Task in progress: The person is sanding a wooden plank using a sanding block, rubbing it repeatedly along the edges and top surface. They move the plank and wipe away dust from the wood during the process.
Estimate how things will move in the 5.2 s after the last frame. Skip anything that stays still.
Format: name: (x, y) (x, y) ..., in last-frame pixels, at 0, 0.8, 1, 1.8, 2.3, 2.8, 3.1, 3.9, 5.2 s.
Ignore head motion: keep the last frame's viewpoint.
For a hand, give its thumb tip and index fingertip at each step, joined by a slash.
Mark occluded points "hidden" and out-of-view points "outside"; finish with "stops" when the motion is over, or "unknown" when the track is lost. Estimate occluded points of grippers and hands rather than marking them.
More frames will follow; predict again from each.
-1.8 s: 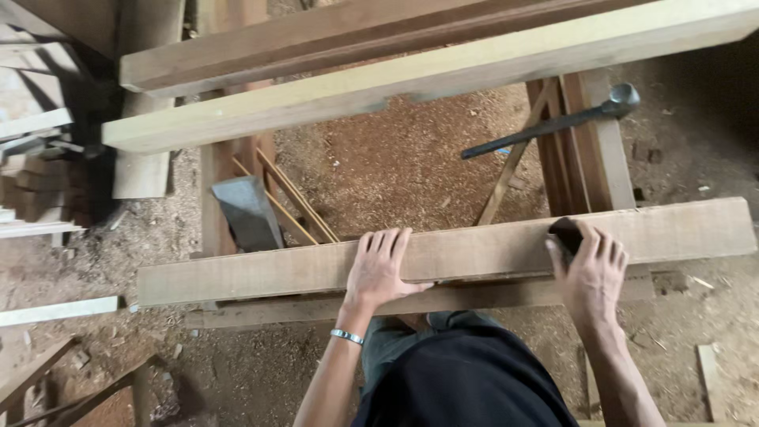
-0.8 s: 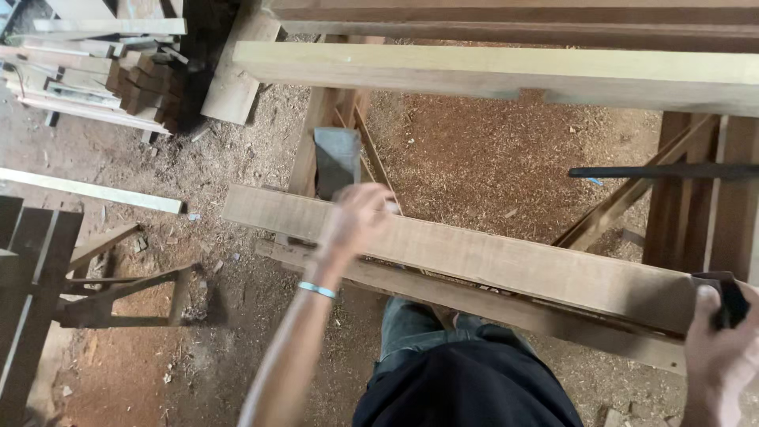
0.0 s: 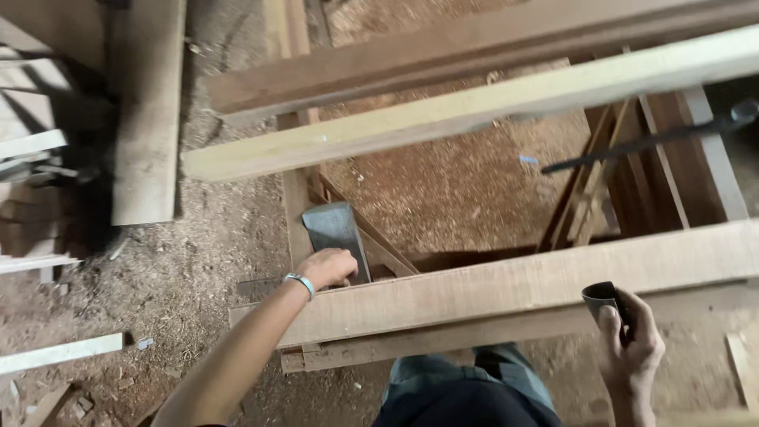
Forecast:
dark folded sandpaper: (605, 305) (516, 284) (505, 285) (604, 312) (615, 302) (576, 292) (576, 288) (600, 295) (584, 302)
putty knife with black and yellow handle: hidden (420, 256) (467, 290) (597, 356) (619, 328) (589, 320) (590, 322) (611, 325) (604, 330)
left hand: (346, 282)/(349, 276) (369, 282)/(379, 265) (416, 323)/(423, 306) (598, 329)/(587, 298) (635, 312)/(620, 300) (575, 280)/(563, 266) (579, 281)/(569, 271) (579, 291)/(567, 268) (580, 316)/(564, 279)
right hand: (610, 306)/(618, 294) (520, 283)/(523, 270) (517, 292)/(519, 268) (607, 323)/(588, 290) (619, 336)/(608, 301) (582, 339)/(600, 299) (583, 341)/(606, 302) (602, 328)/(624, 308) (598, 339)/(610, 328)

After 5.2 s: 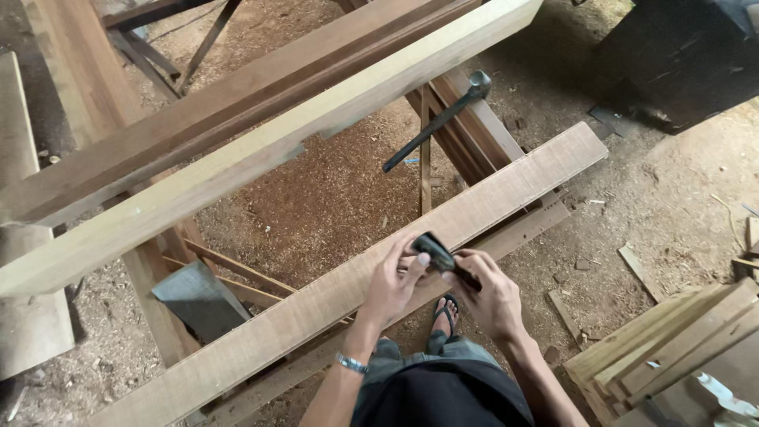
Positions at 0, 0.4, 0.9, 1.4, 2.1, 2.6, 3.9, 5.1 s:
dark folded sandpaper: (432, 251) (435, 266) (440, 260) (437, 257) (437, 240) (435, 241) (427, 251) (418, 250)
putty knife with black and yellow handle: (453, 267) (454, 279) (454, 274) (463, 280) (458, 265) (457, 267) (442, 268) (433, 267)
left hand: (425, 261)/(418, 241) (442, 264)/(447, 254) (435, 247)/(440, 248) (435, 250)/(433, 252) (432, 242)/(435, 226) (431, 240)/(435, 226) (428, 244)/(430, 241) (418, 238)/(421, 240)
right hand: (450, 275)/(459, 264) (447, 295)/(456, 269) (453, 287)/(457, 268) (456, 288)/(469, 262) (467, 283)/(470, 262) (463, 279)/(461, 268) (441, 273)/(450, 267) (431, 263)/(438, 265)

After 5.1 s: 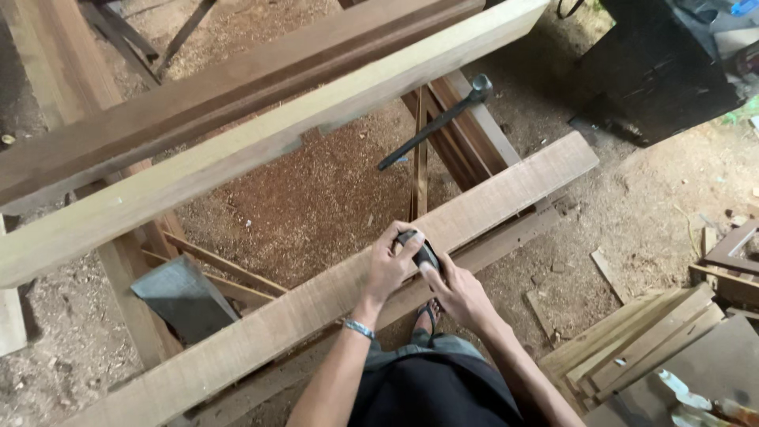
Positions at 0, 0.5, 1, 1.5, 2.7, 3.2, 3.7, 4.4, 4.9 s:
dark folded sandpaper: (417, 248) (448, 235) (454, 230) (451, 233) (467, 237) (453, 238) (457, 239) (503, 210) (460, 231)
putty knife with black and yellow handle: (432, 266) (462, 251) (467, 247) (466, 248) (483, 252) (469, 253) (473, 255) (511, 229) (470, 247)
left hand: (419, 236)/(421, 239) (400, 233)/(401, 222) (365, 309)/(358, 279) (361, 268)/(354, 253) (324, 288)/(314, 268) (355, 295)/(342, 270) (333, 317)/(313, 273) (369, 304)/(327, 258) (368, 308)/(327, 263)
right hand: (430, 262)/(434, 264) (457, 255)/(469, 263) (460, 248)/(475, 256) (459, 251)/(474, 255) (477, 257)/(493, 260) (457, 258)/(474, 263) (464, 258)/(481, 262) (502, 231)/(511, 241) (478, 248)/(487, 243)

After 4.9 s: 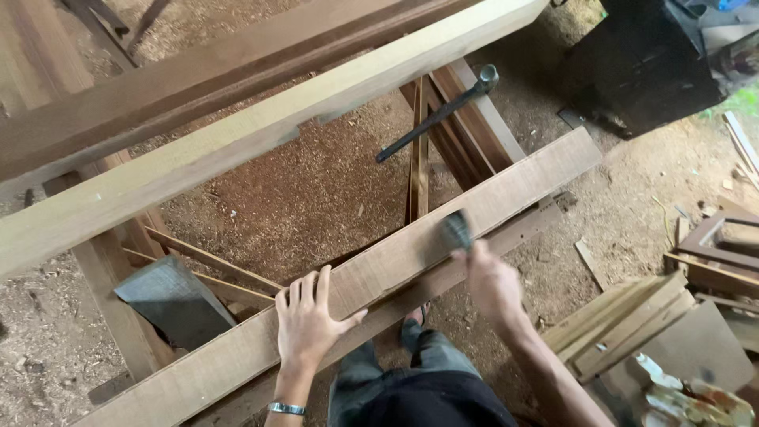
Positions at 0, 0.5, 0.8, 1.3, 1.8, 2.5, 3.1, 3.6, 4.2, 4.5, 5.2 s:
dark folded sandpaper: (457, 230) (456, 225) (471, 218) (477, 197) (452, 220) (509, 187) (473, 209) (470, 221) (442, 223) (469, 203) (442, 227)
putty knife with black and yellow handle: (467, 247) (467, 243) (485, 239) (489, 217) (464, 240) (521, 210) (484, 230) (482, 245) (453, 246) (478, 224) (459, 242)
right hand: (476, 248)/(484, 243) (466, 250)/(481, 259) (474, 235)/(492, 250) (480, 222)/(492, 240) (467, 237)/(469, 246) (500, 211)/(515, 226) (472, 235)/(490, 233) (481, 230)/(491, 235) (440, 251)/(461, 250) (458, 232)/(467, 233) (467, 244)/(468, 253)

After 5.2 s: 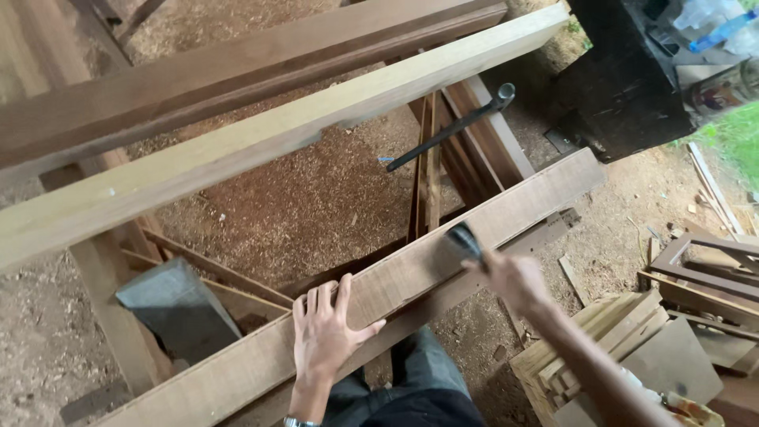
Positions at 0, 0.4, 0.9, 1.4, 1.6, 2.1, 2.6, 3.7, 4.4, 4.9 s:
dark folded sandpaper: (463, 241) (471, 227) (492, 229) (515, 205) (600, 165) (596, 167) (621, 175) (553, 178) (582, 178) (582, 202)
putty knife with black and yellow handle: (479, 256) (483, 246) (505, 248) (526, 223) (610, 184) (606, 185) (631, 197) (565, 197) (590, 210) (601, 239)
long pale brown wooden plank: (346, 308) (361, 297) (381, 291) (381, 289) (379, 288) (387, 285) (383, 292) (362, 292) (394, 274) (394, 274)
left hand: (384, 325)/(343, 275) (385, 321)/(344, 268) (385, 322)/(347, 269) (379, 323)/(345, 274) (380, 328)/(346, 276) (387, 332)/(352, 280) (385, 337)/(352, 287) (366, 336)/(328, 286) (557, 255)/(530, 220) (590, 233)/(563, 218)
right hand: (488, 259)/(486, 267) (483, 249)/(496, 222) (519, 238)/(523, 228) (532, 220)/(530, 203) (587, 178)/(582, 180) (582, 195)/(576, 209) (614, 197)/(608, 205) (569, 200)/(560, 206) (579, 192)/(585, 209) (599, 206)/(582, 227)

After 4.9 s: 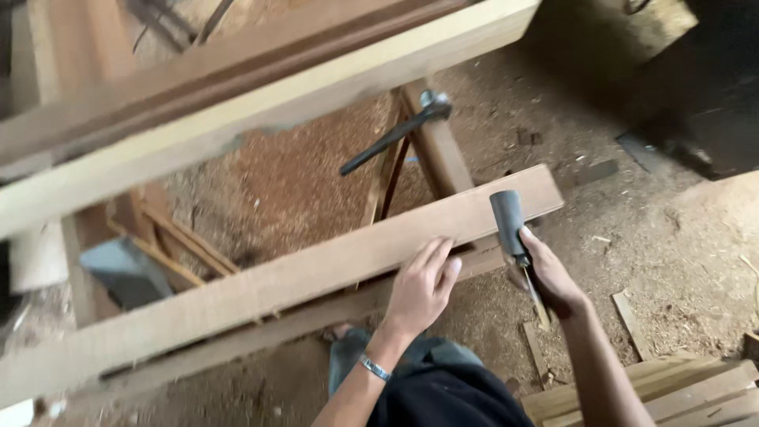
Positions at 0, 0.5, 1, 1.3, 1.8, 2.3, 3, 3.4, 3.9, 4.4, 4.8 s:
dark folded sandpaper: (508, 219) (432, 248) (331, 277) (314, 283) (307, 293) (378, 288) (415, 280) (418, 271) (405, 258) (403, 257) (382, 267)
putty knife with black and yellow handle: (525, 268) (464, 288) (367, 304) (342, 317) (305, 316) (254, 327) (358, 292) (388, 294) (390, 286) (397, 289) (375, 292)
left hand: (457, 261)/(449, 238) (424, 268)/(439, 267) (340, 281)/(346, 273) (321, 289)/(328, 284) (319, 307)/(308, 292) (232, 308)/(260, 302) (340, 322)/(341, 301) (375, 323)/(377, 314) (384, 317)/(388, 309) (400, 309)/(405, 309) (379, 290)/(380, 284)
right hand: (528, 226)/(506, 251) (463, 245)/(453, 289) (392, 300)/(387, 298) (356, 321)/(357, 305) (349, 318)/(351, 301) (392, 279)/(376, 288) (412, 272)/(416, 264) (425, 261)/(404, 261) (416, 249)/(386, 252) (409, 249)/(396, 262) (392, 257)/(379, 260)

